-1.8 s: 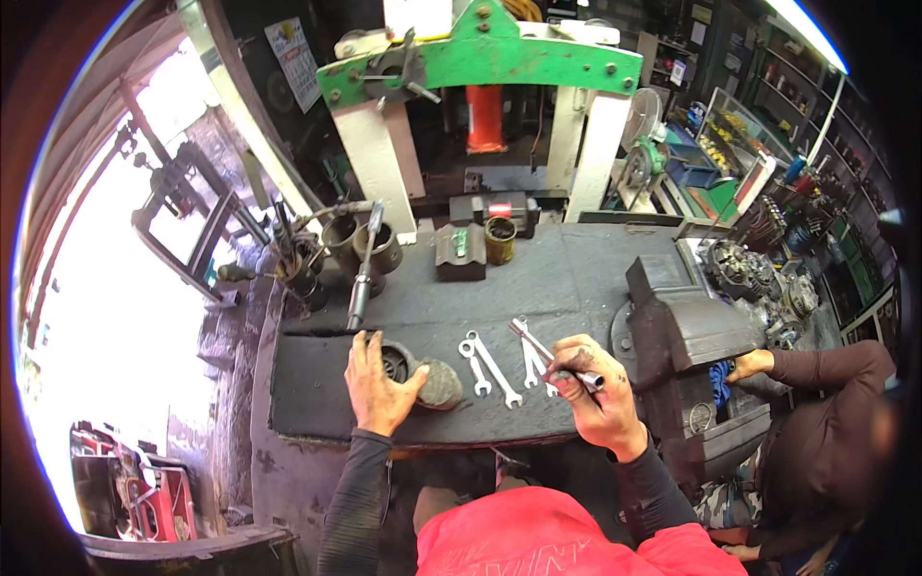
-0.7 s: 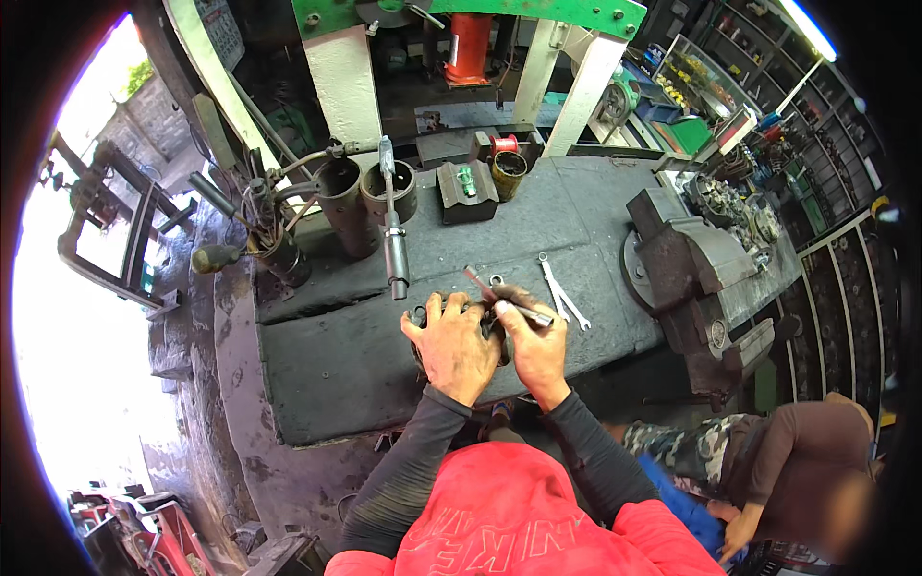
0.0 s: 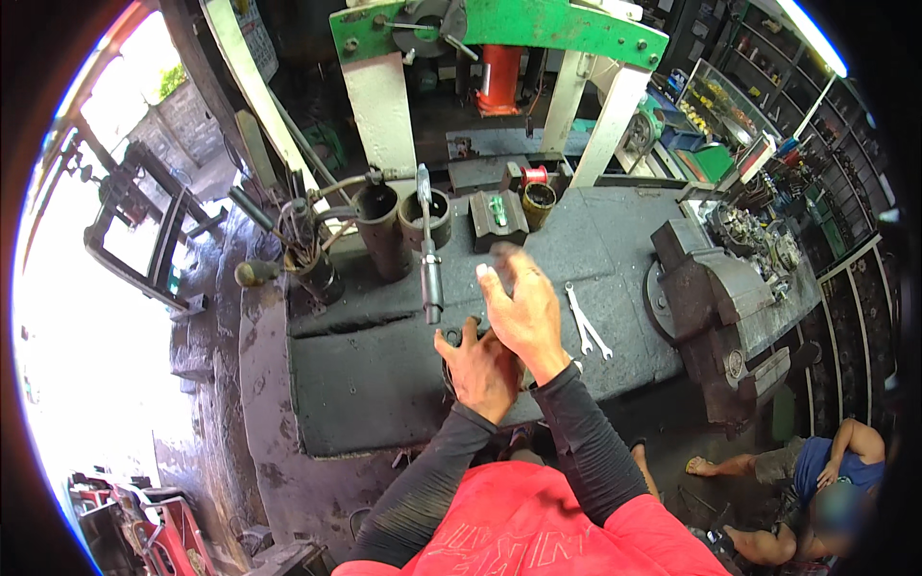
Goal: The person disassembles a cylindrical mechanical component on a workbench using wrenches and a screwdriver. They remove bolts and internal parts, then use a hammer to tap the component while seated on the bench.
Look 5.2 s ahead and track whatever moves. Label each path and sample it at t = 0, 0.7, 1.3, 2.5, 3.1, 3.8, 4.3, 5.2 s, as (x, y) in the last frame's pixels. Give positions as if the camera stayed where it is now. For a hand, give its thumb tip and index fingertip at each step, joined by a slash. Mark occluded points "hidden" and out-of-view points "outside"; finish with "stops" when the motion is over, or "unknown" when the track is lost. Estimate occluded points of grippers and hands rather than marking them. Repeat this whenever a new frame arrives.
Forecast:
grey metal starter motor: (475, 360) (479, 362) (482, 365) (479, 348) (479, 339) (473, 338) (474, 337) (479, 328)
three-way socket wrench: (497, 274) (485, 273) (474, 303) (535, 329) (510, 326) (527, 317) (518, 324) (522, 317)
left hand: (517, 351)/(511, 335) (497, 355)/(433, 332) (507, 363)/(450, 331) (514, 361)/(511, 336) (518, 355)/(513, 339) (522, 362)/(513, 345) (516, 355)/(509, 352) (519, 348)/(509, 343)
right hand: (488, 273)/(500, 264) (474, 266)/(486, 292) (462, 300)/(479, 313) (494, 382)/(488, 324) (523, 348)/(497, 325) (521, 347)/(519, 354) (548, 362)/(534, 335) (518, 342)/(516, 320)

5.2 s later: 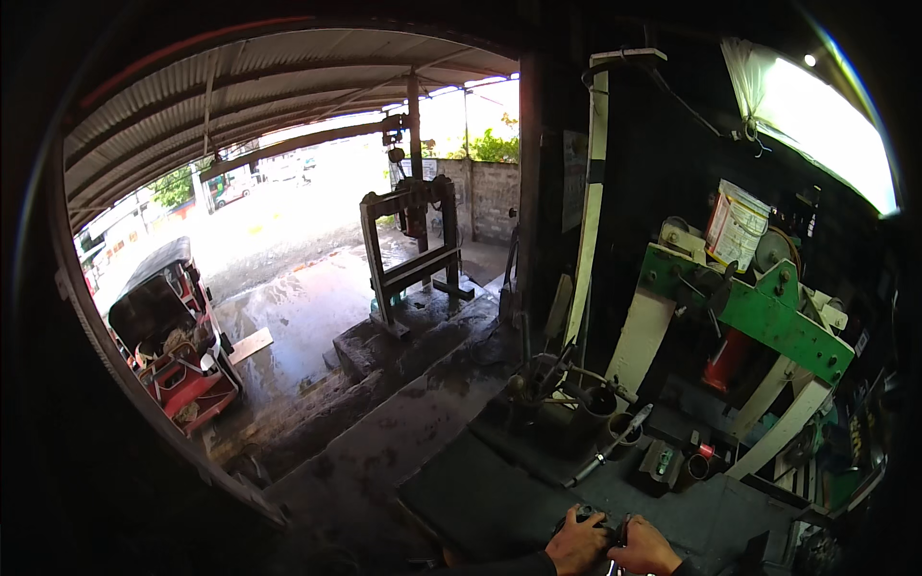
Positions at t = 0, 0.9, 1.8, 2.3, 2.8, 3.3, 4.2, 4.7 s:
left hand: (600, 556)/(597, 550) (591, 569)/(603, 550) (601, 557)/(608, 543) (602, 556)/(605, 546) (603, 556)/(604, 544) (599, 556)/(603, 544) (593, 542)/(598, 526) (586, 541)/(600, 522)
right hand: (606, 549)/(617, 536) (603, 549)/(597, 543) (634, 525)/(619, 525) (612, 550)/(632, 536) (603, 549)/(619, 524) (629, 551)/(618, 548) (608, 495)/(606, 497) (578, 491)/(593, 482)

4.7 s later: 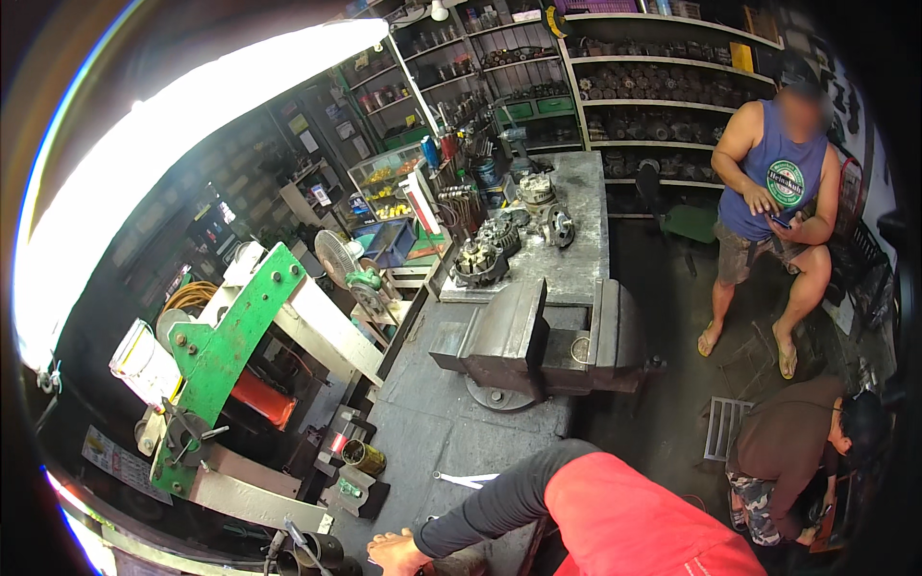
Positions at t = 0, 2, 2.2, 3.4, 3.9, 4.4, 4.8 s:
three-way socket wrench: hidden (398, 568) outside (422, 564) (409, 549) (406, 544) (405, 558)
left hand: (431, 570)/(408, 562) (435, 569)/(417, 572) (436, 565)/(413, 565) (446, 558)/(429, 555) (438, 556)/(432, 553) stops
right hand: outside/(376, 560) outside/(425, 567) outside/(421, 572) (432, 561)/(422, 565) (422, 564)/(435, 556) (402, 544)/(409, 528) (406, 563)/(419, 556)

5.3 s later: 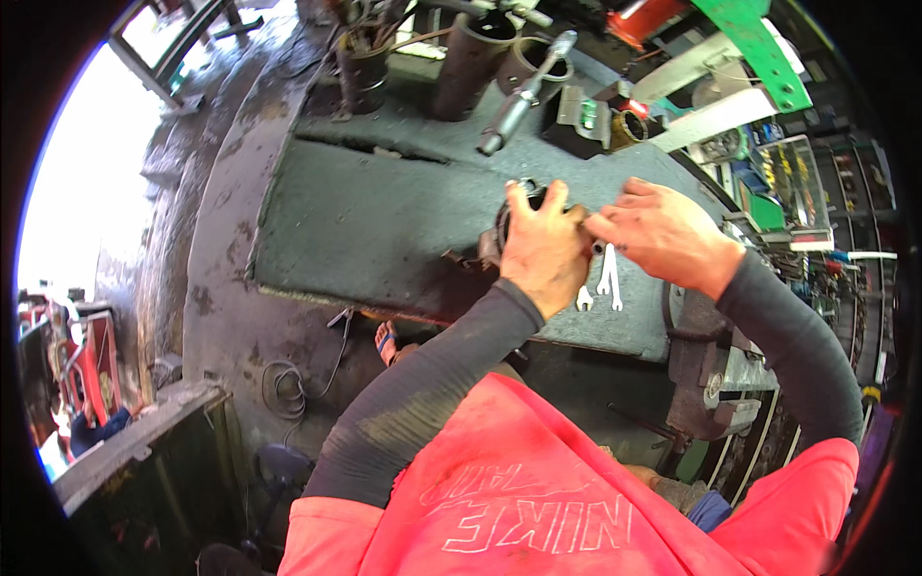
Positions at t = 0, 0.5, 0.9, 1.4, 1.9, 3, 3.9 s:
three-way socket wrench: (602, 235) (606, 220) (601, 249) (596, 229) (586, 242) (607, 213) (608, 251)
left hand: (589, 249)/(580, 233) (578, 253)/(569, 235) (571, 263)/(566, 239) (572, 264)/(572, 237) (569, 258)/(567, 237) (577, 242)/(567, 231) (589, 241)/(572, 227)
right hand: (622, 245)/(600, 226) (599, 246)/(594, 240) (610, 254)/(602, 237) (603, 247)/(612, 247) (596, 259)/(599, 251) (617, 203)/(600, 200) (560, 244)/(558, 234)

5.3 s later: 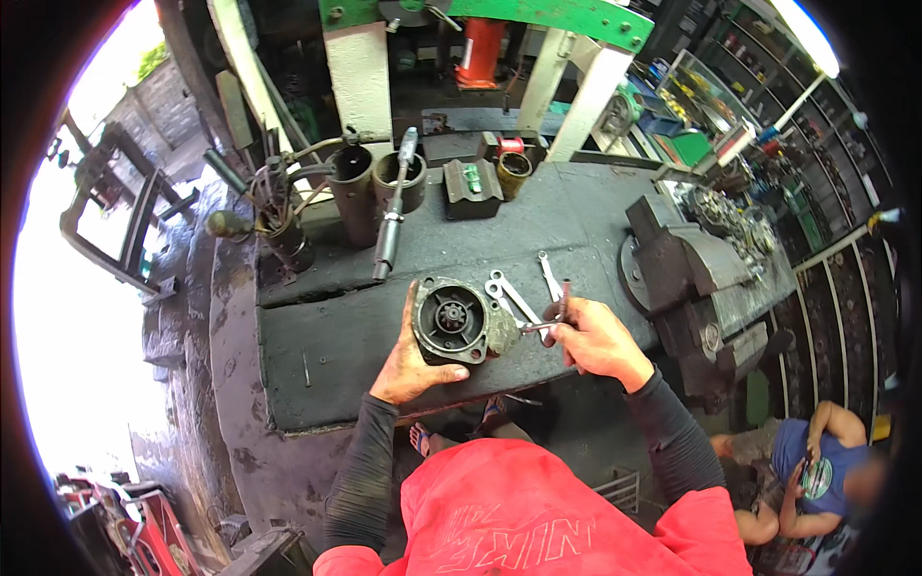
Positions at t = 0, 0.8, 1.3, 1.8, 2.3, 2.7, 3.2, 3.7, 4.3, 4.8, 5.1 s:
grey metal starter motor: (457, 320) (480, 339) (486, 347) (460, 320) (448, 308) (451, 308) (457, 304) (453, 302) (459, 300) stops
three-way socket wrench: (556, 320) (528, 319) (534, 315) (502, 330) (497, 343) (505, 340) (506, 307) (528, 324) (511, 313) (526, 317) (523, 313)
left hand: (468, 372)/(414, 281) (492, 366)/(450, 333) (497, 366)/(456, 330) (473, 347)/(457, 313) (465, 354)/(413, 295) (498, 346)/(492, 326) (500, 343)/(498, 324) (506, 335)/(500, 317) (506, 334)/(505, 308) (515, 332)/(508, 306) (510, 334)/(504, 313)
right hand: (554, 327)/(550, 328) (532, 334)/(539, 320) (528, 335)/(548, 322) (513, 342)/(515, 321) (495, 351)/(480, 323) (467, 401)/(468, 352) (529, 360)/(526, 359) (532, 349)/(529, 330) (511, 317)/(517, 301) (489, 310)/(486, 305) (491, 309)/(487, 317)

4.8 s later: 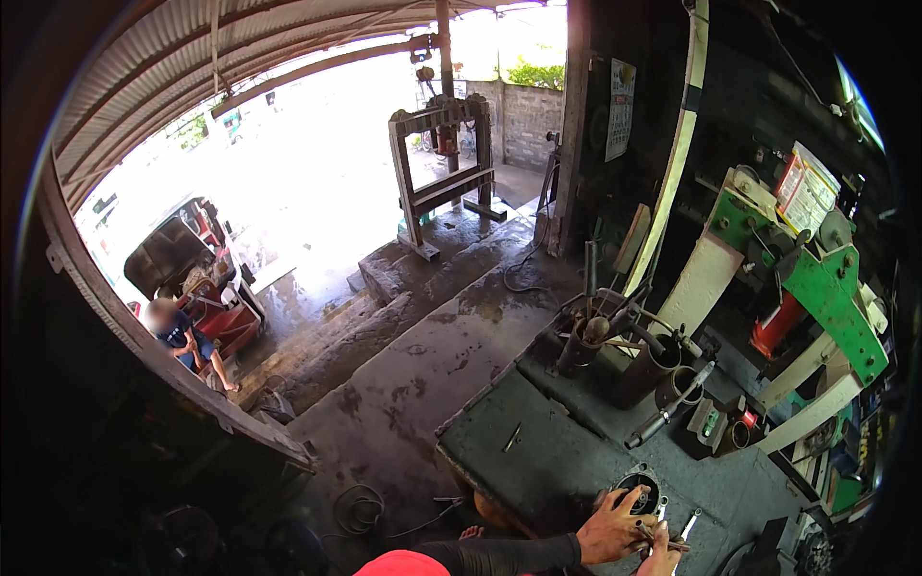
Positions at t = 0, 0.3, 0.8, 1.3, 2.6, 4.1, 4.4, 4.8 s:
three-way socket wrench: (661, 541) (663, 538) (663, 530) (667, 526) (672, 532) (666, 523) stops
right hand: (650, 519)/(648, 515) (650, 520)/(642, 522) (651, 521)/(670, 509) (651, 519)/(653, 508) (663, 539)/(662, 539) (660, 546)/(655, 533) (656, 539)/(657, 534) (657, 547)/(651, 535)

